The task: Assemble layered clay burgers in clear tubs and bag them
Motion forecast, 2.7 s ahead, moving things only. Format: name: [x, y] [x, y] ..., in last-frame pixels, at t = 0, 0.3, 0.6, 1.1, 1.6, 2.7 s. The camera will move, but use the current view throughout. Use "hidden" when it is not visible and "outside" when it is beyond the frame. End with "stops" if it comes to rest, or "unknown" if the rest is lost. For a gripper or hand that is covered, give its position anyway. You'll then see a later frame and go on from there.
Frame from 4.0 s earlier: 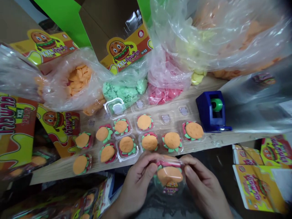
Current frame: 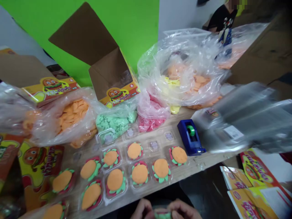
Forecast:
clay burger in clear tub: hidden outside [163, 210] outside outside outside

